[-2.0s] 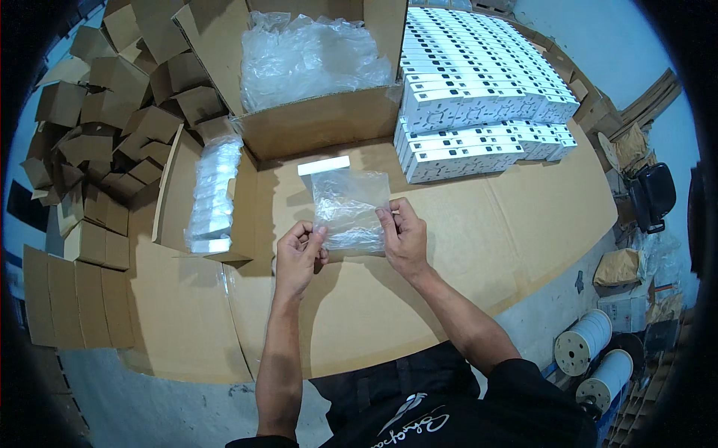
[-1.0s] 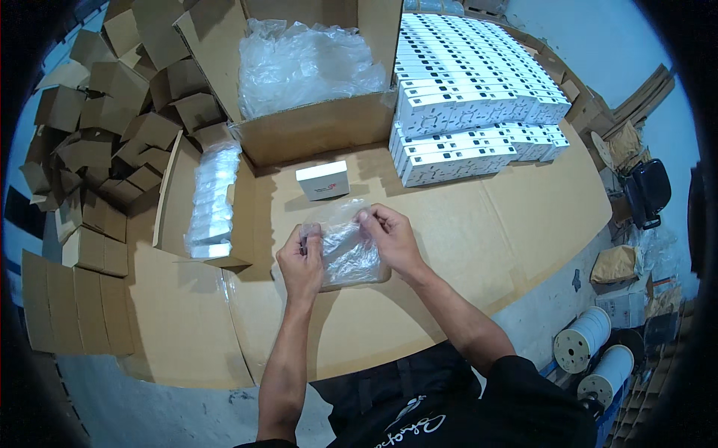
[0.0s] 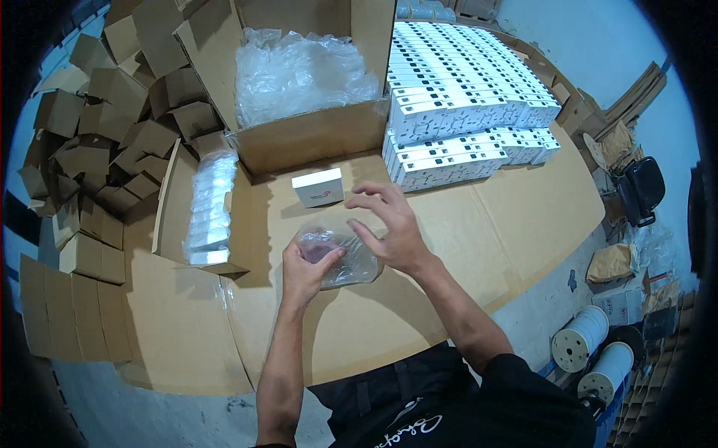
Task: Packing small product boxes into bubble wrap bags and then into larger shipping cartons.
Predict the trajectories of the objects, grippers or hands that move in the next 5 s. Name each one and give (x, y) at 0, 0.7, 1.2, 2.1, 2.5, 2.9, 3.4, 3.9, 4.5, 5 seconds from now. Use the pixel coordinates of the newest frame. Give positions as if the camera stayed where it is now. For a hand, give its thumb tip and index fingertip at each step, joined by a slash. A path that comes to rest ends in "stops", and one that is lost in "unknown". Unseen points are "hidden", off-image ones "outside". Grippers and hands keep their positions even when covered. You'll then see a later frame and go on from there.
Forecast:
clear plastic bag: (338, 253) (333, 253) (328, 253) (335, 248) (332, 235) (330, 231) (319, 231) (319, 232) stops
small white box with red logo: (317, 188) (317, 188) (317, 188) (317, 188) (317, 188) (317, 188) (319, 187) (327, 150) (320, 182) (320, 204)
left hand: (343, 250)/(328, 234) (341, 252)/(330, 234) (335, 248)/(321, 235) (350, 258)/(329, 236) (345, 253)/(320, 228) (341, 257)/(319, 231) (332, 254)/(311, 230) stops
right hand: (357, 220)/(359, 200) (337, 226)/(340, 213) (342, 234)/(344, 227) (330, 240)/(329, 226) (322, 200)/(321, 204) (367, 154)/(346, 148) (337, 192)/(331, 173) (351, 165)/(364, 154) (346, 178)/(357, 169) (340, 189)/(348, 180)

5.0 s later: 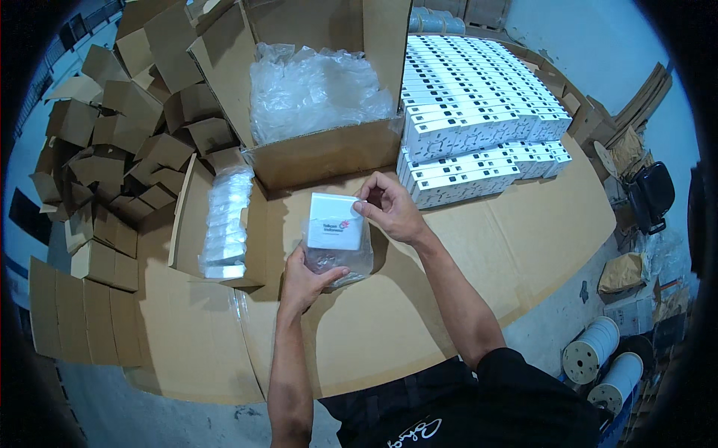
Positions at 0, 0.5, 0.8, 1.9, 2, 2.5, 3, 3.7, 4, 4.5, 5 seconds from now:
clear plastic bag: (338, 251) (329, 243) (331, 237) (326, 241) (326, 242) (327, 238) (328, 240) (323, 241) (324, 245) (238, 222) (226, 237)
small white box with red logo: (335, 222) (321, 223) (326, 228) (326, 242) (326, 243) (328, 240) (331, 241) (322, 242) (323, 245) (238, 222) (227, 237)
left hand: (348, 269)/(328, 243) (316, 238)/(315, 233) (317, 237)/(314, 230) (314, 237)/(315, 232) (317, 240)/(315, 234) (307, 234)/(298, 236) (306, 235)/(284, 228) (324, 247)/(316, 233) (329, 251)/(319, 234) (335, 332)/(319, 305) (332, 351)/(320, 330)
right hand: (355, 206)/(362, 198) (348, 212)/(349, 202) (339, 223)/(333, 219) (341, 238)/(334, 229) (342, 238)/(336, 230) (342, 226)/(340, 207) (343, 239)/(332, 229) (343, 241)/(336, 225) (345, 240)/(343, 230) (272, 224)/(270, 203) (251, 240)/(250, 223)

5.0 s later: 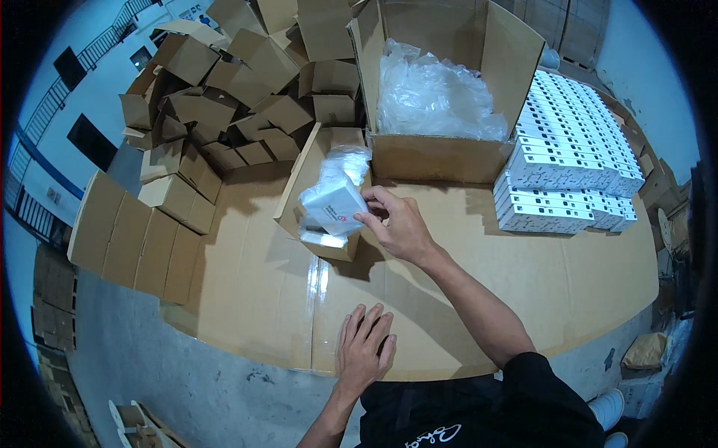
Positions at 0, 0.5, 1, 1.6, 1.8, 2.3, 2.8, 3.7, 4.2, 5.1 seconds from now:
clear plastic bag: (333, 207) (318, 217) (311, 216) (315, 236) (320, 230) hidden hidden hidden hidden hidden
small white box with red logo: (335, 207) (320, 218) (314, 218) (316, 236) (320, 230) hidden hidden hidden hidden hidden
narrow brown cardboard carton with lid: (326, 197) (326, 197) (326, 197) (326, 197) (326, 197) (329, 199) (360, 258) (412, 276) stops
right hand: (358, 216)/(359, 200) (348, 228)/(331, 205) (331, 238)/(318, 209) (329, 270)/(313, 229) (338, 271)/(318, 227) (428, 280)/(432, 234) (428, 293)/(440, 250) (434, 293)/(459, 276) (438, 297)/(446, 280) (423, 317)/(426, 294)

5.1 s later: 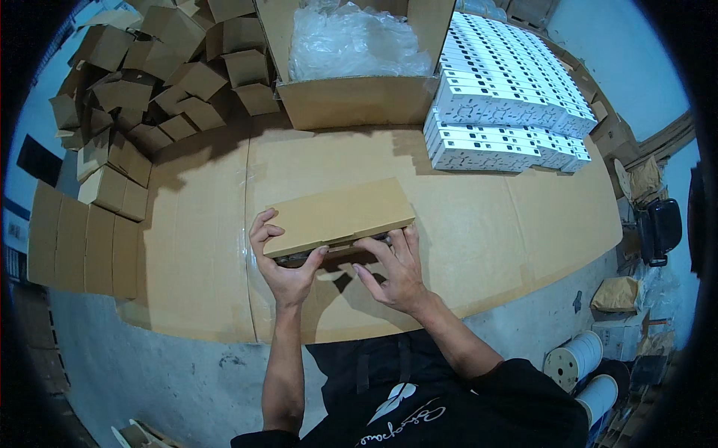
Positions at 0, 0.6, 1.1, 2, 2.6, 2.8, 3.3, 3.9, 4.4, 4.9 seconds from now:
narrow brown cardboard carton with lid: (339, 222) (337, 222) (343, 222) (354, 221) (346, 217) (344, 214) (341, 214) (342, 216) (344, 215) (349, 226)
left hand: (324, 248)/(282, 230) (306, 255)/(287, 236) (302, 256)/(291, 242) (297, 259)/(286, 244) (335, 259)/(325, 248) (335, 258)/(328, 251) (330, 255)/(328, 252) (338, 257)/(329, 251) (333, 256)/(327, 250) (319, 255)/(312, 240)
right hand: (360, 268)/(358, 243) (372, 276)/(360, 251) (381, 267)/(374, 245) (403, 238)/(403, 223) (363, 261)/(357, 252) (360, 260)/(354, 254) (360, 262)/(358, 256) (356, 258)/(354, 249) (356, 252)/(358, 245) (375, 241)/(376, 233)

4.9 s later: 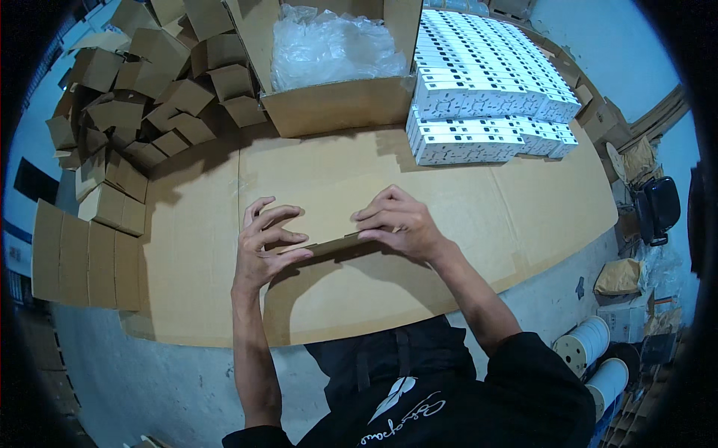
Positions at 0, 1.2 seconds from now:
narrow brown cardboard carton with lid: (329, 220) (264, 209)
left hand: (310, 254)/(302, 240) (271, 255)/(227, 234)
right hand: (363, 237)/(362, 229) (437, 210)/(435, 198)

